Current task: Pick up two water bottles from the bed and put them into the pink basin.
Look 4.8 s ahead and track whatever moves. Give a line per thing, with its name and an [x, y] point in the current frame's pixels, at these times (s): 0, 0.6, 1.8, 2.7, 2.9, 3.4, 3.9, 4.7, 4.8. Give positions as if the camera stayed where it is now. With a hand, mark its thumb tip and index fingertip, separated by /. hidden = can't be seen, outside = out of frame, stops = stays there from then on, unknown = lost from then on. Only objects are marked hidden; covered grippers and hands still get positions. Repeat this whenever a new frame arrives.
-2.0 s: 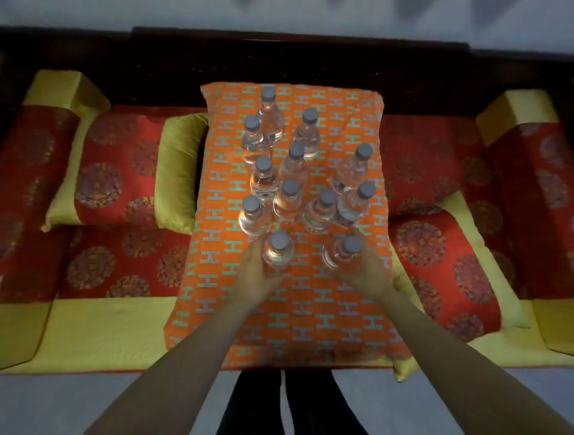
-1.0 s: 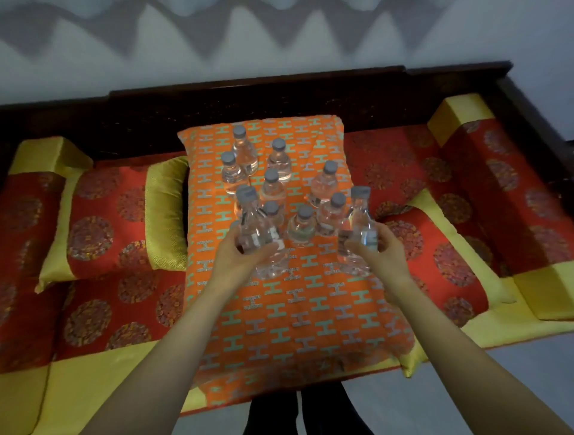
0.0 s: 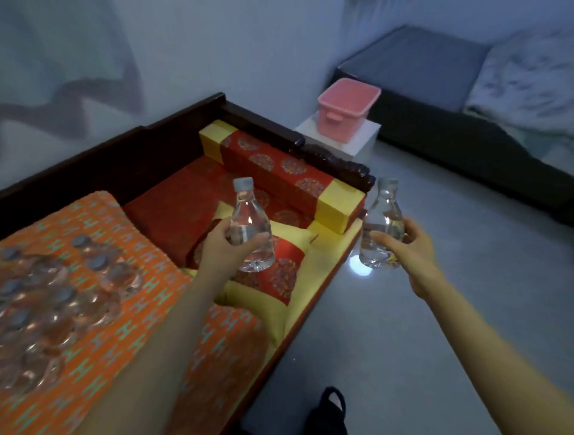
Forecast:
clear water bottle with grey cap: [250, 228] [383, 184] [440, 91] [388, 56] [375, 56] [352, 82] [342, 103] [344, 92] [344, 92]
clear water bottle with grey cap: [382, 226] [505, 193] [506, 85] [423, 41] [403, 42] [365, 69] [349, 96] [349, 88] [349, 88]
left hand: [267, 236]/[254, 226] [385, 197]/[369, 186] [440, 104]/[425, 99] [389, 70]/[376, 65] [377, 69]/[363, 65] [359, 89]/[345, 89] [347, 109]/[336, 105] [345, 97]/[342, 96] [346, 97]/[342, 95]
right hand: [370, 234]/[384, 220] [492, 199]/[500, 188] [502, 91]/[500, 89] [417, 54]/[418, 47] [399, 55]/[397, 49] [362, 79]/[360, 75] [348, 106]/[346, 99] [350, 92]/[348, 92] [350, 92]/[347, 93]

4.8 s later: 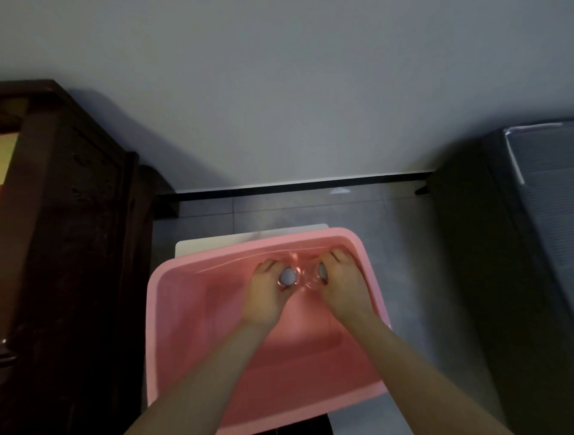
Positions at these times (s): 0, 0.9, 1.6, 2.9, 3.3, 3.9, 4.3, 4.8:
left hand: [295, 285]/[292, 270] [164, 232]/[137, 184] unknown
right hand: [325, 279]/[318, 272] [284, 209]/[293, 166] unknown

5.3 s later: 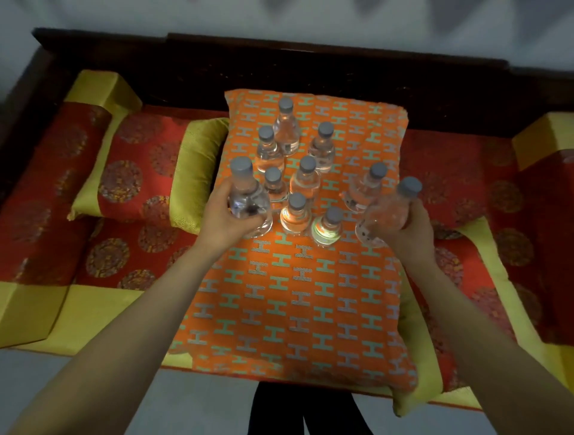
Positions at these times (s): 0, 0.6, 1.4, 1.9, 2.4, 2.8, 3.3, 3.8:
clear water bottle with grey cap: [248, 197] [294, 199] outside outside outside outside outside outside
clear water bottle with grey cap: [387, 214] [459, 236] outside outside outside outside outside outside
left hand: [267, 216]/[253, 186] [310, 225]/[298, 181] outside outside outside outside outside outside
right hand: [368, 223]/[390, 203] [430, 245]/[474, 221] outside outside outside outside outside outside

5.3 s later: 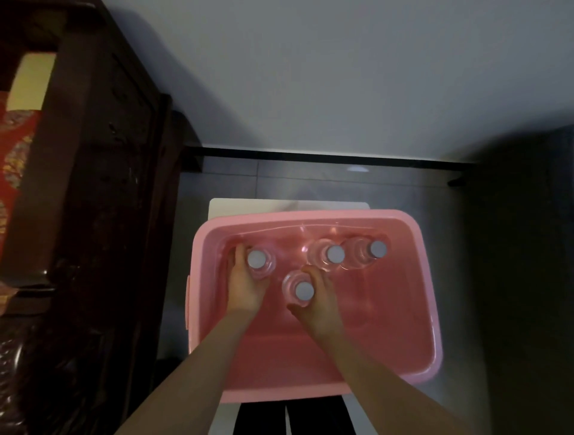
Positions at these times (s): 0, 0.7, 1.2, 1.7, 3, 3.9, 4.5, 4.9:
clear water bottle with grey cap: [300, 288] [293, 261] [286, 253] [291, 256] stops
left hand: [273, 269]/[257, 249] [260, 266]/[265, 252] [262, 261]/[257, 254] [272, 234]/[250, 194] unknown
right hand: [290, 309]/[298, 273] [301, 270]/[292, 262] [296, 264]/[289, 248] [336, 218]/[353, 176] unknown

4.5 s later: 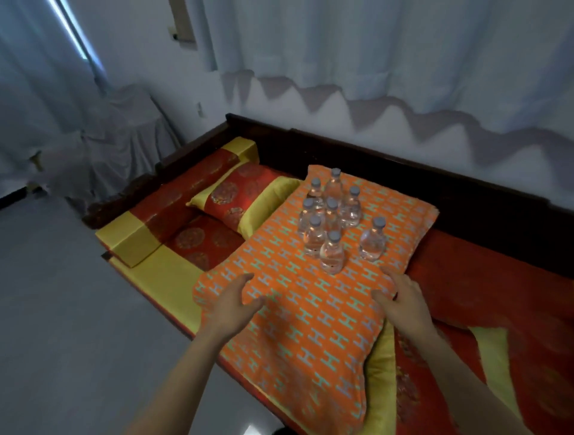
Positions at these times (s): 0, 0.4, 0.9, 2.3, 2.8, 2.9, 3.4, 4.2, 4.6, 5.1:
clear water bottle with grey cap: [314, 235] [314, 235] [315, 236] [337, 210] [482, 346] [536, 409] outside hidden hidden hidden
clear water bottle with grey cap: [333, 252] [333, 252] [333, 252] [416, 267] outside outside hidden hidden hidden hidden
left hand: [264, 295]/[252, 272] [289, 254]/[281, 223] [312, 244]/[312, 217] [341, 210]/[341, 202] [500, 367]/[499, 332] outside/[556, 390] outside unknown
right hand: [372, 293]/[378, 268] [339, 260]/[354, 239] [322, 262]/[344, 245] [399, 268]/[420, 274] outside outside unknown

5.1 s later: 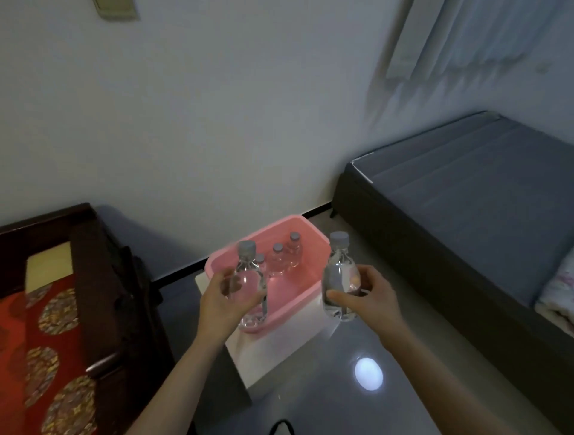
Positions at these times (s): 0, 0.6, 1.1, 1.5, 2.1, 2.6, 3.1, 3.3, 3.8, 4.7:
clear water bottle with grey cap: [248, 287] [256, 209] [272, 251] [278, 267] [273, 258] [283, 249] [291, 246] [291, 244] [294, 235] hidden
clear water bottle with grey cap: [341, 278] [303, 213] [296, 254] [292, 268] [294, 260] [299, 248] [300, 248] [303, 247] [309, 226] hidden
left hand: [265, 293]/[240, 269] [268, 236]/[246, 220] [283, 273]/[268, 260] [279, 287]/[271, 269] [279, 274]/[272, 262] [281, 268]/[279, 260] [291, 264]/[289, 253] [293, 262]/[284, 249] [214, 232]/[196, 225] unknown
right hand: [328, 299]/[344, 274] [300, 233]/[304, 212] [296, 267]/[290, 252] [300, 271]/[281, 259] [299, 264]/[287, 258] [304, 247]/[296, 245] [305, 246]/[298, 246] [307, 248]/[295, 244] [270, 188]/[264, 179] outside

